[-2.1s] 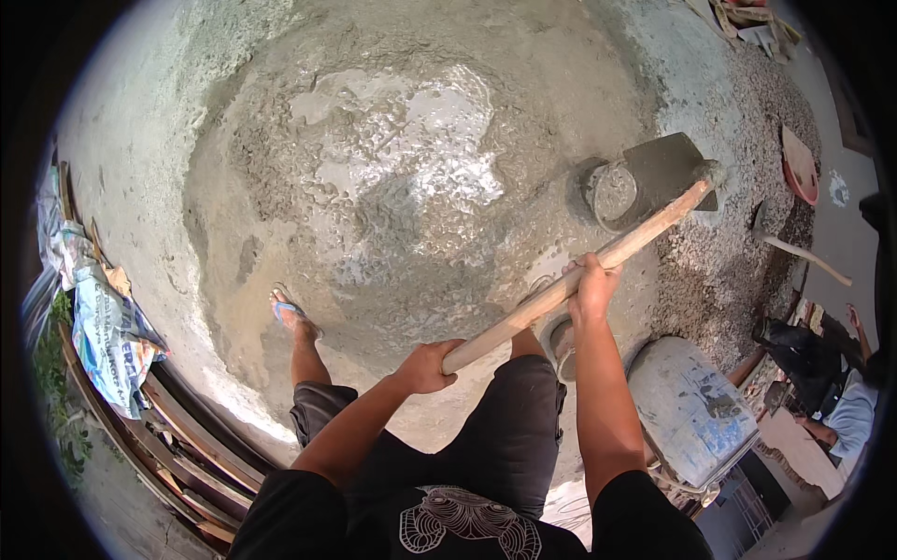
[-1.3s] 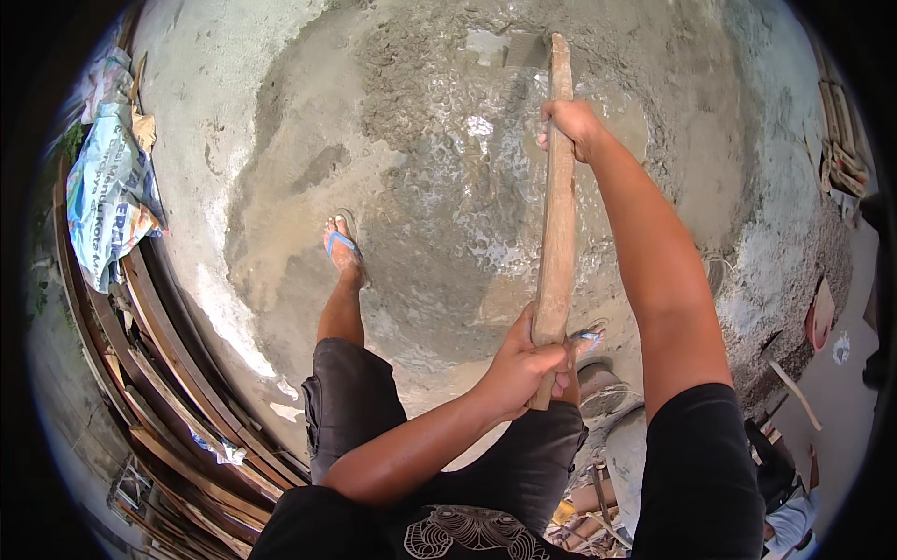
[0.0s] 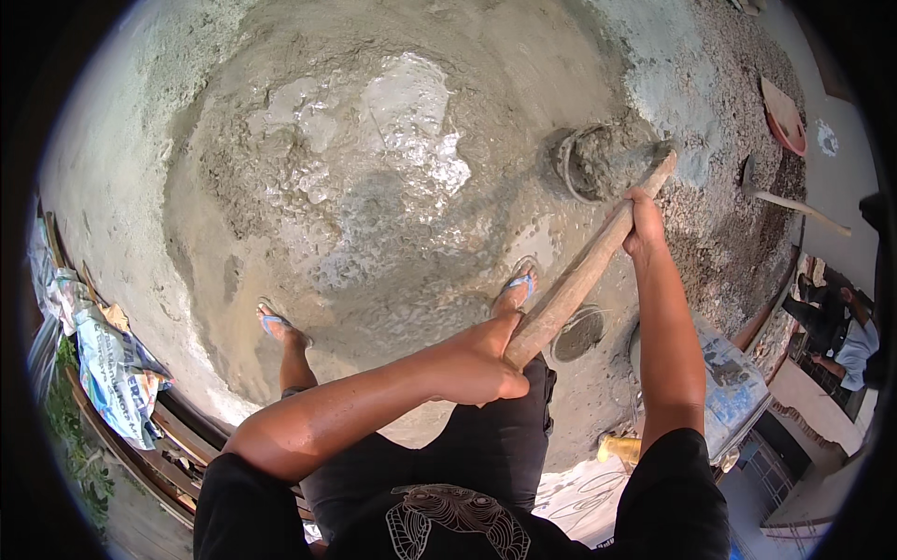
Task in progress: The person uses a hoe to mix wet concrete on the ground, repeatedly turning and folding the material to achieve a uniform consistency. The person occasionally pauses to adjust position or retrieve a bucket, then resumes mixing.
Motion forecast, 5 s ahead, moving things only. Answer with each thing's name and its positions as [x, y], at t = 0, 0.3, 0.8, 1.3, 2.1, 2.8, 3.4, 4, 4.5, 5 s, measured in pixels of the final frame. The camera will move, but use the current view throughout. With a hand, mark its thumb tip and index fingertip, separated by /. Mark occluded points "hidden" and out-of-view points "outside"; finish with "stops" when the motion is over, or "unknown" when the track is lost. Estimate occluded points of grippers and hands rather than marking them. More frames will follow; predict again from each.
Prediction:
wooden-handled hoe: [605, 241] [598, 228] [480, 258] [342, 242] [339, 234] [367, 277] [389, 284] [316, 357] [360, 230] [393, 236]
small cement-coated bucket: [576, 333] [576, 333] [576, 333] [580, 328] [598, 296] [586, 247] stops
left hand: [522, 385]/[518, 345] [432, 313]/[434, 293] [333, 411]/[324, 402] [286, 450]/[278, 445] [287, 454]/[274, 444] [311, 446]/[298, 431] [296, 386]/[292, 370] [235, 480]/[229, 475] [320, 394]/[312, 384] [355, 405]/[361, 346]
right hand: [626, 190]/[622, 193] [575, 224]/[580, 222] [448, 266]/[463, 257] [581, 303]/[591, 314] [627, 318]/[620, 318] [368, 249]/[363, 258] [423, 232]/[423, 236] [277, 371]/[283, 373] [359, 192]/[363, 194] [411, 164]/[417, 165]

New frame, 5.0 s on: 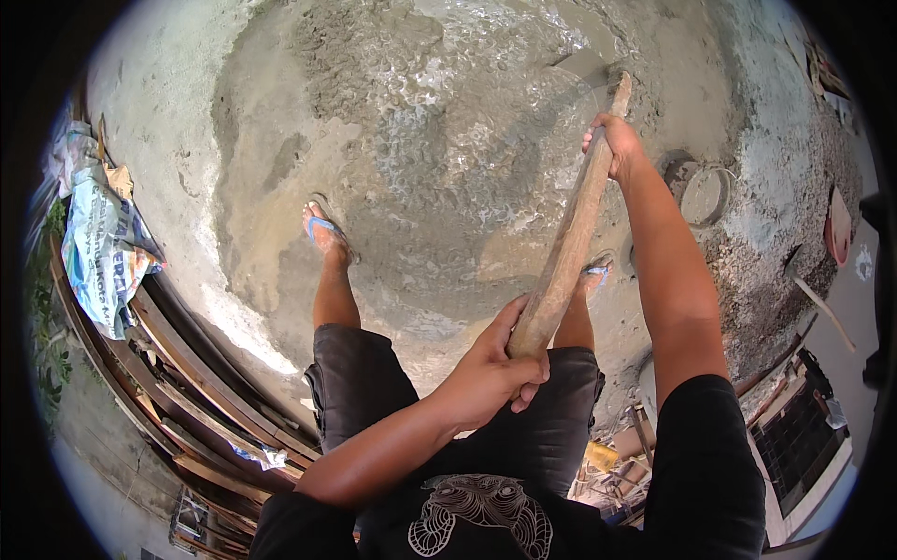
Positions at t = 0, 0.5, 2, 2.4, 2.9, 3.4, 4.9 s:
wooden-handled hoe: [590, 189] [555, 239] [657, 308] [693, 338] [618, 115] [532, 140] [657, 302]
left hand: [542, 374]/[537, 298] [578, 407]/[588, 332] [536, 326]/[554, 296] [519, 399]/[543, 360] [552, 232]/[575, 206] [493, 268]/[507, 210] [520, 298]/[532, 279]
right hand: [592, 122]/[591, 125] [551, 177]/[543, 182] [668, 293]/[665, 294] [704, 318]/[701, 320] [630, 60]/[629, 65] [539, 91]/[537, 100] [652, 288]/[652, 288]

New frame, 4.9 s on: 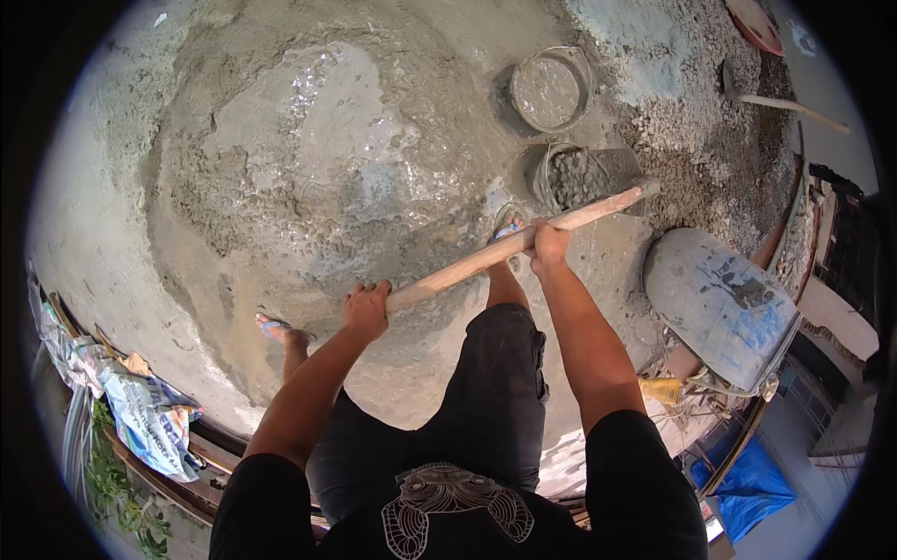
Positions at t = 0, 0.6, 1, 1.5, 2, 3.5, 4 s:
wooden-handled hoe: [540, 232] [385, 152] [270, 189] [283, 275] [389, 251] [331, 338] [234, 235]
left hand: [383, 313]/[385, 292] [359, 354]/[362, 293] [274, 330]/[275, 273] [264, 408]/[275, 356] [418, 418]/[396, 318] [270, 473]/[264, 465] [300, 383]/[293, 379]
right hand: [535, 221]/[540, 220] [405, 88]/[410, 92] [270, 117]/[280, 117] [298, 220]/[306, 219] [383, 196]/[386, 207] [308, 345]/[309, 343] [222, 217]/[226, 217]

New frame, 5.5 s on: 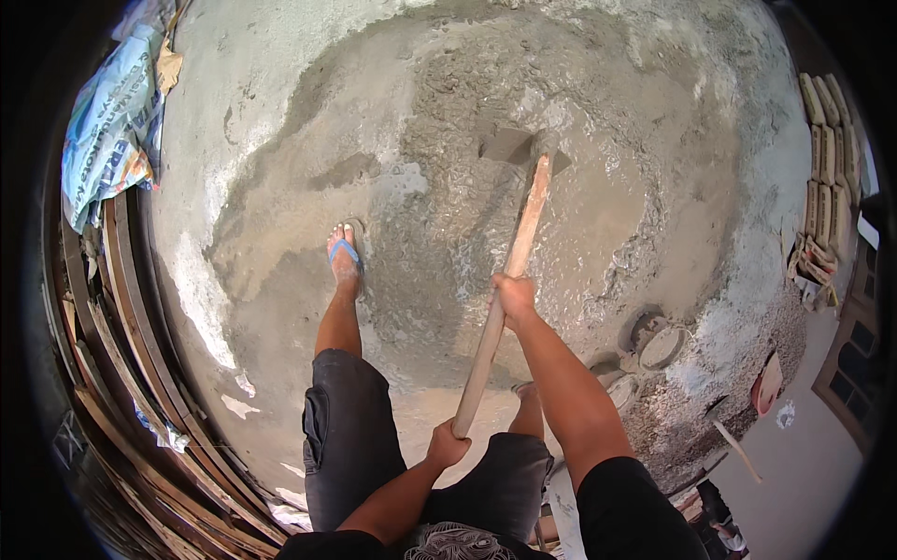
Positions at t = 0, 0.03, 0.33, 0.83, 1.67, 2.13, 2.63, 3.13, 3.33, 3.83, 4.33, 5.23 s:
wooden-handled hoe: [519, 259] [515, 261] [572, 176] [541, 251] [528, 278] [535, 288] [595, 325] [607, 351] [563, 338] [578, 339] [529, 360] [643, 269]
left hand: [471, 426]/[469, 410] [464, 437]/[463, 419] [502, 342]/[497, 329] [467, 422]/[463, 407] [334, 346]/[334, 334] [363, 379]/[360, 370] [476, 371]/[472, 354] [479, 373]/[483, 357] [429, 350]/[434, 332] [455, 361]/[457, 347] [308, 453]/[306, 439] [561, 357]/[558, 345]
right hand: [500, 260]/[503, 264] [489, 279]/[493, 281] [565, 147]/[566, 153] [518, 262]/[524, 262] [519, 260]/[518, 262] [519, 276]/[520, 278] [608, 300]/[607, 300] [617, 329]/[614, 333] [573, 320]/[572, 321] [594, 318]/[592, 320] [516, 359]/[517, 361] [655, 226]/[654, 228]

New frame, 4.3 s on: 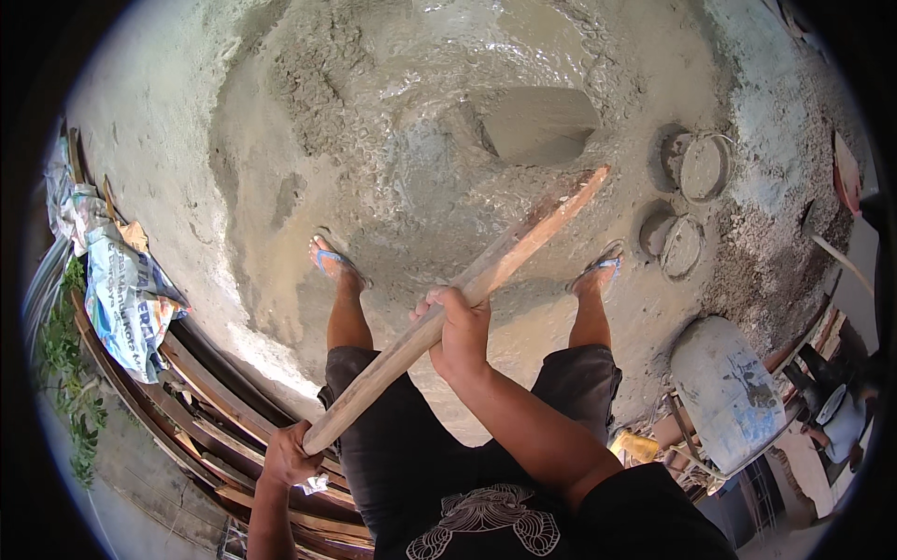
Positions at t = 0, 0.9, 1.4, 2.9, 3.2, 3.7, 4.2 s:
wooden-handled hoe: [484, 277] [566, 92] [504, 156] [518, 160] [473, 95] [427, 143] [451, 240]
left hand: [317, 453]/[310, 442] [525, 254]/[517, 241] [411, 355]/[403, 343] [453, 335]/[442, 317] [444, 277]/[432, 268] [440, 365]/[436, 340] [341, 422]/[336, 407]
right hand: [439, 290]/[443, 291] [558, 38]/[562, 40] [491, 134]/[493, 136] [508, 139]/[513, 141] [458, 77]/[464, 81] [413, 148]/[424, 147] [409, 254]/[422, 248]

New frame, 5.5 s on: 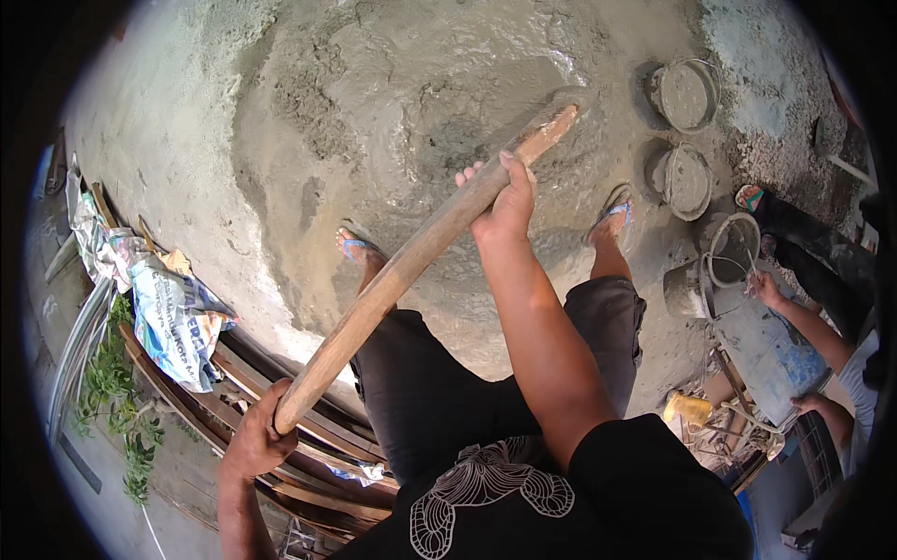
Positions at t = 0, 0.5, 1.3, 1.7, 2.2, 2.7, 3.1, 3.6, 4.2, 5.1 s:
wooden-handled hoe: [469, 200] [582, 205] [421, 196] [446, 210] [475, 190] [541, 175] [524, 160] [498, 192] [491, 195] [548, 233]
left hand: [288, 433]/[292, 385] [504, 315]/[521, 291] [207, 344]/[233, 288] [289, 355]/[284, 342] [366, 342]/[360, 332] [451, 294]/[448, 267] [470, 319]/[466, 254] [435, 306]/[436, 259] [447, 292]/[442, 253] [494, 277]/[477, 238]
right hand: [486, 158]/[485, 161] [616, 137]/[617, 140] [457, 170]/[456, 173] [428, 197]/[447, 189] [482, 162]/[484, 165] [567, 126]/[568, 131] [506, 144]/[531, 143] [487, 181]/[492, 183] [488, 173]/[496, 172] [584, 464]/[584, 465]

